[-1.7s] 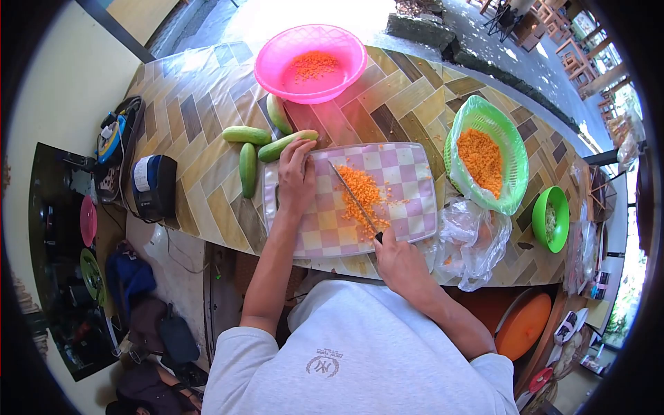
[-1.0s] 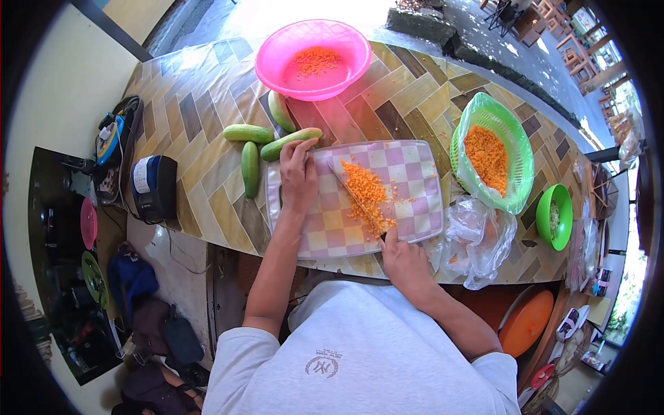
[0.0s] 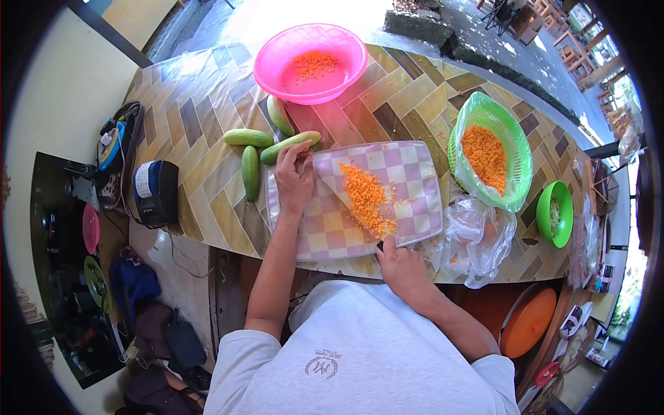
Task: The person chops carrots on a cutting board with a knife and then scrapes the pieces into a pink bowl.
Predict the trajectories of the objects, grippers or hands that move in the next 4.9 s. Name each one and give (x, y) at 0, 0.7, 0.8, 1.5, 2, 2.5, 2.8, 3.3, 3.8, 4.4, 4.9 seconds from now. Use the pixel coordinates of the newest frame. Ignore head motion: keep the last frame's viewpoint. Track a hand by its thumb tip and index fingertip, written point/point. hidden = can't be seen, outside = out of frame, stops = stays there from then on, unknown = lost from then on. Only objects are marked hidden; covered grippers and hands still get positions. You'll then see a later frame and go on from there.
kitchen knife: (358, 221) (366, 209) (366, 209) (369, 200) (370, 197) (376, 191) (378, 195) (384, 194) (389, 189) stops
right hand: (377, 253)/(392, 251) (382, 243)/(396, 240) (382, 241)/(396, 238) (385, 234)/(398, 230) (387, 230)/(399, 228) (391, 225)/(404, 226) (395, 226)/(407, 228) (400, 226)/(414, 226) (407, 219)/(419, 218) (415, 219)/(426, 219) (408, 221)/(422, 223)

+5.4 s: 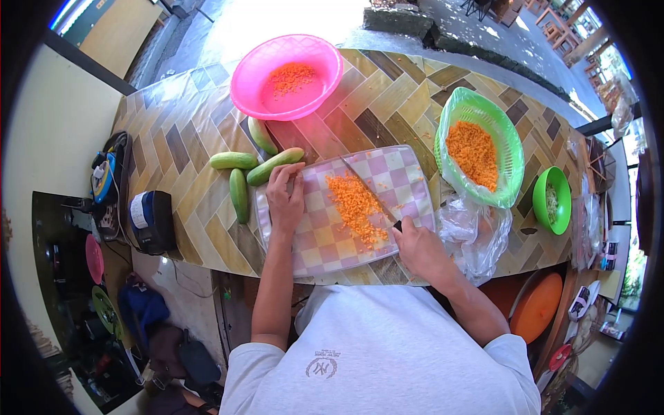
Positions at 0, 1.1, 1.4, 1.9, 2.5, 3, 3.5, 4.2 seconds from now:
kitchen knife: (379, 201) (391, 211) (389, 222) (413, 229) (397, 241) (430, 232) (406, 219) (381, 234)
left hand: (299, 175)/(302, 165) (377, 245)/(373, 207) (386, 255)/(386, 214) (364, 224)/(347, 189) (406, 267)/(406, 219) (358, 219)/(353, 194) (360, 196)/(342, 168) (361, 200)/(340, 166)
right hand: (393, 233)/(407, 233) (409, 239)/(398, 246) (409, 246)/(398, 256) (440, 261)/(431, 259) (431, 271)/(424, 246) (470, 271)/(470, 248) (427, 253)/(427, 240) (400, 254)/(397, 234)

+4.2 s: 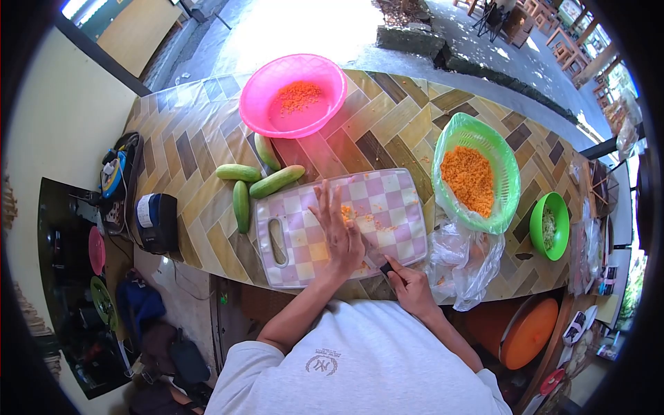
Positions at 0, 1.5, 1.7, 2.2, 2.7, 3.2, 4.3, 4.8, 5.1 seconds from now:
kitchen knife: (372, 253) (314, 95) (321, 101) (378, 184) (386, 220) (389, 227) (376, 264) (374, 253) (382, 209)
pile of chopped carrots: (349, 221) (302, 104) stops
left hand: (353, 220)/(336, 187) (287, 233)/(301, 211) (292, 225)/(306, 205) (311, 203)/(316, 182) (355, 235)/(350, 203) (339, 202)/(328, 174) (357, 228)/(333, 198) (316, 242)/(312, 202) (298, 243)/(307, 212)
right hand: (390, 273)/(388, 254) (359, 109)/(346, 98) (356, 114)/(345, 100) (403, 216)/(400, 203) (412, 250)/(412, 233) (419, 249)/(417, 233) (392, 281)/(391, 262) (392, 273)/(391, 256) (410, 237)/(406, 219)

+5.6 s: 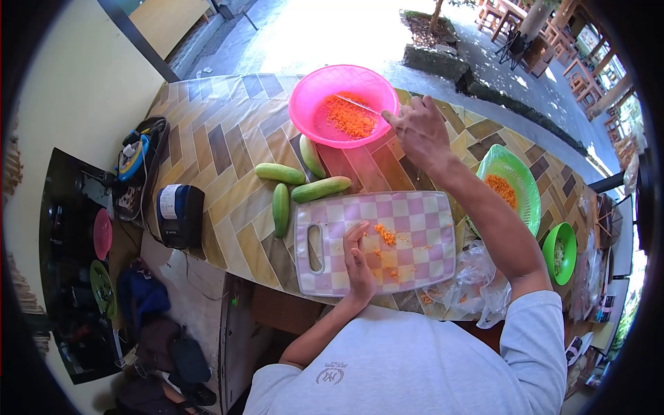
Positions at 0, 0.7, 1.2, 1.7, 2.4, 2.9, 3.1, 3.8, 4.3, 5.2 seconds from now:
kitchen knife: (371, 110) (428, 220) (409, 268) (408, 269) (385, 118) (403, 155) (423, 209) (437, 267) (424, 259) (434, 246)
left hand: (351, 251)/(364, 226) (404, 251)/(390, 218) (379, 236)/(378, 202) (371, 242)/(386, 208) (382, 229)/(389, 227) (376, 223)/(373, 208) (386, 233)/(375, 207) (397, 264)/(378, 229) (396, 255)/(369, 223) (382, 260)/(354, 217)
right hand: (393, 123)/(391, 114) (446, 256)/(447, 237) (430, 292)/(430, 274) (426, 291)/(423, 275) (411, 134)/(406, 125) (431, 185)/(429, 168) (443, 245)/(443, 224) (449, 303)/(453, 282) (436, 290)/(439, 269) (448, 275)/(448, 252)

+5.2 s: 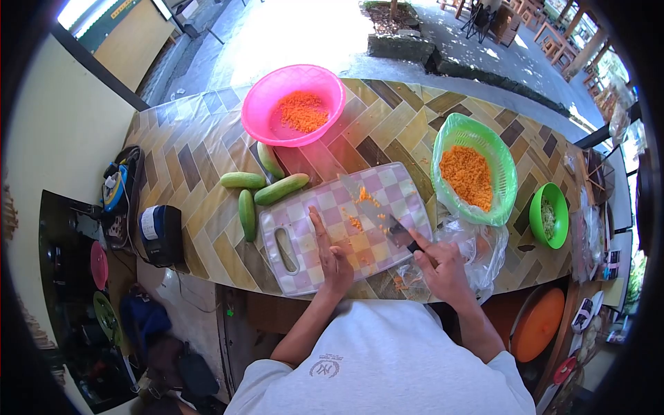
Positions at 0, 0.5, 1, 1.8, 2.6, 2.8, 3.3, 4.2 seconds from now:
kitchen knife: (394, 227) (311, 107) (371, 187) (385, 206) (393, 225) (402, 220) (394, 250) (409, 225)
left hand: (336, 248)/(309, 210) (334, 230)/(338, 220) (345, 228)/(352, 214) (335, 219)/(342, 197) (349, 231)/(342, 203) (362, 251)/(359, 219) (312, 237)/(296, 216) (279, 258)/(272, 252)
right hand: (416, 255)/(411, 231) (340, 111)/(324, 104) (399, 219)/(395, 193) (366, 270)/(372, 230) (406, 260)/(413, 234) (417, 253)/(421, 229) (418, 272)/(416, 245) (423, 256)/(425, 233)

